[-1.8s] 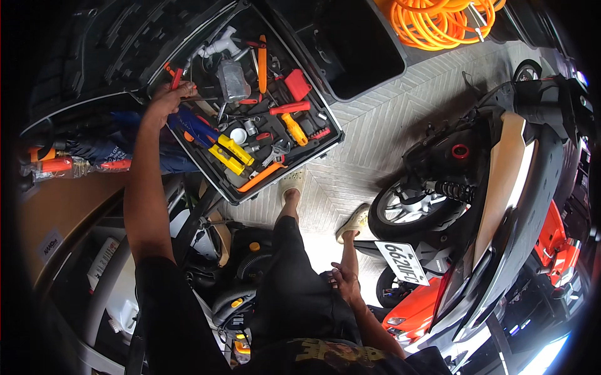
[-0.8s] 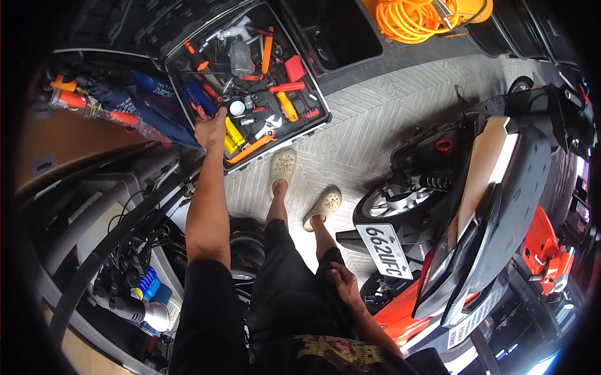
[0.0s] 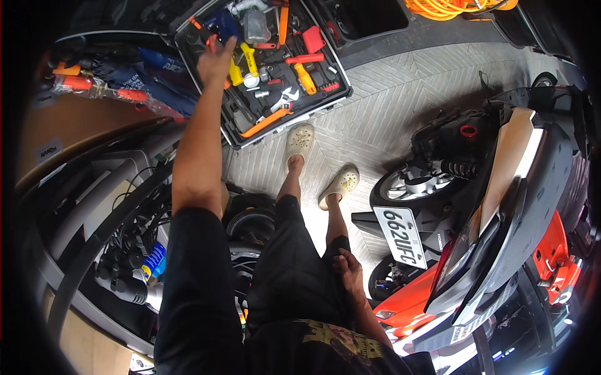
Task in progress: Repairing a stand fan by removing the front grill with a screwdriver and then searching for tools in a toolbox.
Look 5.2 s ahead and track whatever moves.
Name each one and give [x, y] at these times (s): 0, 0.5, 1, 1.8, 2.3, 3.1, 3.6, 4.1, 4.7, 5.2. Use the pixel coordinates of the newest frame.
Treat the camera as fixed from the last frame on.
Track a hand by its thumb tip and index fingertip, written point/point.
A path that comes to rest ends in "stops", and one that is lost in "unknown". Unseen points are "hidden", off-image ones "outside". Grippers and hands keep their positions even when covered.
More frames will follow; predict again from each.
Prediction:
red screwdriver bit holder strip: [211, 41] [299, 208] [353, 245] [429, 342] hidden hidden [399, 319] [325, 300] [237, 35] [261, 11]
left hand: [237, 41]/[222, 51] [302, 202]/[294, 204] [348, 252]/[346, 242] [262, 246]/[260, 242] [273, 253]/[274, 251] [259, 247]/[263, 241] [321, 299]/[339, 273] [344, 275]/[343, 266] [256, 36]/[238, 41] [262, 15]/outside
right hand: [342, 257]/[341, 251] [345, 259]/[343, 252] [356, 250]/[350, 239] [455, 349]/[436, 315] [526, 236]/[531, 219] [524, 230]/[527, 213] [410, 318]/[421, 291] [342, 310]/[359, 285] [325, 284]/[327, 277] [321, 275]/[321, 268]

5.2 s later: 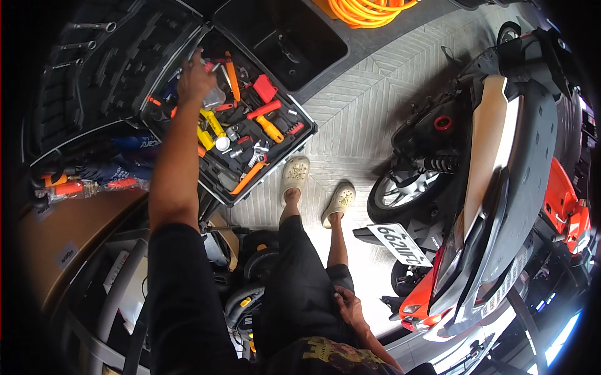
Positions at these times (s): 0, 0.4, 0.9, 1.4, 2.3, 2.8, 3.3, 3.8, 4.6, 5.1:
red screwdriver bit holder strip: [208, 67] [200, 84] [188, 52] [255, 214] [323, 310] [294, 249] [237, 144] [217, 109] [244, 164] [217, 77]
silver ratchet wrench: hidden hidden hidden [282, 169] [386, 315] [382, 309] [369, 298] [365, 288] [362, 280] [360, 285]
small clear plastic case: [214, 96] [208, 115] [205, 111] [205, 111] [205, 111] [205, 111] [205, 111] [200, 106] [242, 153] [219, 82]
left hand: [210, 71]/[191, 51] [207, 91]/[192, 76] [194, 50]/[188, 43] [238, 184]/[241, 169] [330, 293]/[331, 287] [294, 233]/[295, 230] [249, 132]/[246, 139] [225, 103]/[214, 96] [257, 161]/[236, 157] [234, 80]/[213, 80]
right hand: [337, 295]/[336, 288] [338, 289]/[337, 284] [336, 285]/[336, 279] [296, 181]/[299, 150] [385, 312]/[375, 297] [377, 295]/[370, 296] [369, 286]/[366, 288] [362, 277]/[360, 279] [357, 270]/[357, 271] [356, 273]/[359, 276]

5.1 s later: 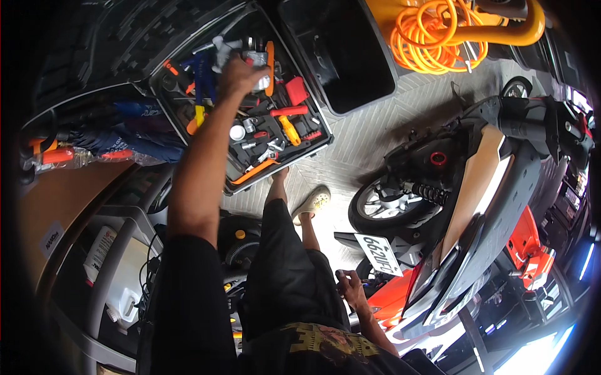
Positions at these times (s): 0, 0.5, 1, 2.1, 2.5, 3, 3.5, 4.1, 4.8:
red screwdriver bit holder strip: [250, 62] [207, 100] [204, 91] [214, 137] [205, 144] [203, 140] [245, 160] [247, 161] hidden
blue rivet gun with yellow handles: [204, 98] [204, 98] [206, 97] [233, 87] stops
silver ratchet wrench: [342, 284] [336, 286] [336, 290] [343, 285] [347, 285] [343, 292] [340, 295] [339, 299] [334, 301]
left hand: [267, 71]/[243, 63] [220, 108]/[204, 110] [219, 101]/[206, 106] [225, 125]/[211, 133] [213, 141]/[208, 145] [214, 141]/[206, 144] [254, 158]/[245, 149] [258, 162]/[250, 153] [289, 118]/[290, 108]
right hand: [340, 274]/[341, 276] [337, 275]/[335, 276] [336, 282]/[334, 282] [341, 275]/[342, 276] [346, 275]/[346, 276] [344, 281]/[341, 281] [341, 286]/[339, 285] [341, 288]/[338, 288] [336, 291]/[332, 291]

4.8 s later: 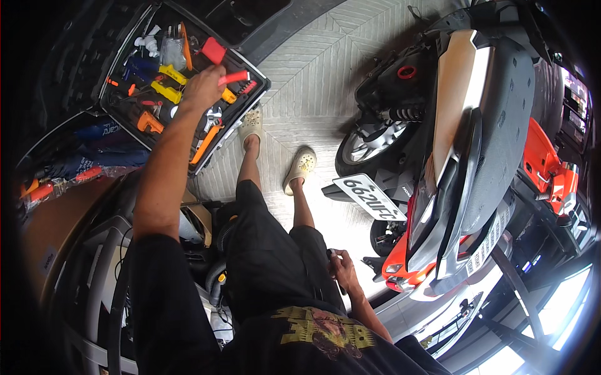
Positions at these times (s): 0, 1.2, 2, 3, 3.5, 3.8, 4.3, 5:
red screwdriver bit holder strip: hidden [224, 87] [226, 79] hidden hidden hidden [206, 132] [200, 177]
silver ratchet wrench: [335, 266] [333, 265] [330, 267] [336, 265] [331, 259] [331, 259] [332, 258] [333, 249]
long red handled tool: [234, 78] [234, 78] [234, 66] [216, 129] [211, 126] stops
flat red plastic case: [214, 51] [214, 51] [214, 51] [216, 60] [199, 89] [201, 90] [206, 103] [184, 143]
left hand: [222, 84]/[220, 74] [208, 78]/[218, 73] [231, 80]/[224, 64] [228, 68]/[212, 53] [189, 86]/[211, 77] [188, 89]/[212, 76] [196, 102]/[205, 106] [185, 148]/[187, 149]
right hand: [334, 254]/[332, 255] [334, 253]/[332, 255] [330, 256]/[329, 256] [333, 251]/[332, 251] [329, 247]/[328, 248] [330, 246]/[329, 248] [331, 246]/[330, 247] [328, 244]/[335, 240]

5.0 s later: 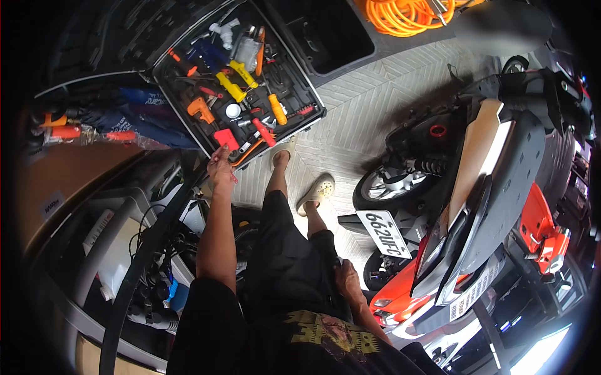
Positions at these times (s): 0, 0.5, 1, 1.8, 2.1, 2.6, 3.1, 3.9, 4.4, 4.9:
red screwdriver bit holder strip: [232, 176] [228, 122] hidden hidden hidden [184, 69] [191, 81] [209, 108] [236, 158] [255, 180]
silver ratchet wrench: [339, 272] [345, 271] [339, 269] [341, 258] [343, 251] [342, 239] [338, 238] [314, 196] [303, 130] [300, 95]
small clear plastic case: [247, 52] [247, 52] [258, 50] [268, 94] stops
orange utility knife: [260, 53] [260, 53] [266, 39] [258, 50] stops
scraper with black and orange handle: [183, 63] [183, 63] [183, 63] [183, 63] [183, 58] [201, 48] stops
small metal extension bar: hidden hidden hidden hidden hidden hidden [189, 70] [218, 85] [243, 134] [259, 166]
left hand: [225, 145]/[226, 146] [238, 111]/[229, 106] [268, 61]/[244, 47] [252, 82]/[254, 68] [202, 64]/[188, 71] [192, 70]/[188, 63] [187, 72]/[186, 69] [209, 81]/[215, 75] [234, 123]/[237, 123] [249, 150]/[251, 153]
right hand: [336, 267]/[342, 264] [342, 267]/[349, 265] [337, 267]/[345, 265] [341, 257]/[348, 255] [343, 251]/[350, 250] [342, 241]/[344, 240] [335, 236]/[341, 238] [317, 197]/[316, 198] [304, 137]/[305, 122] [306, 104]/[307, 90]

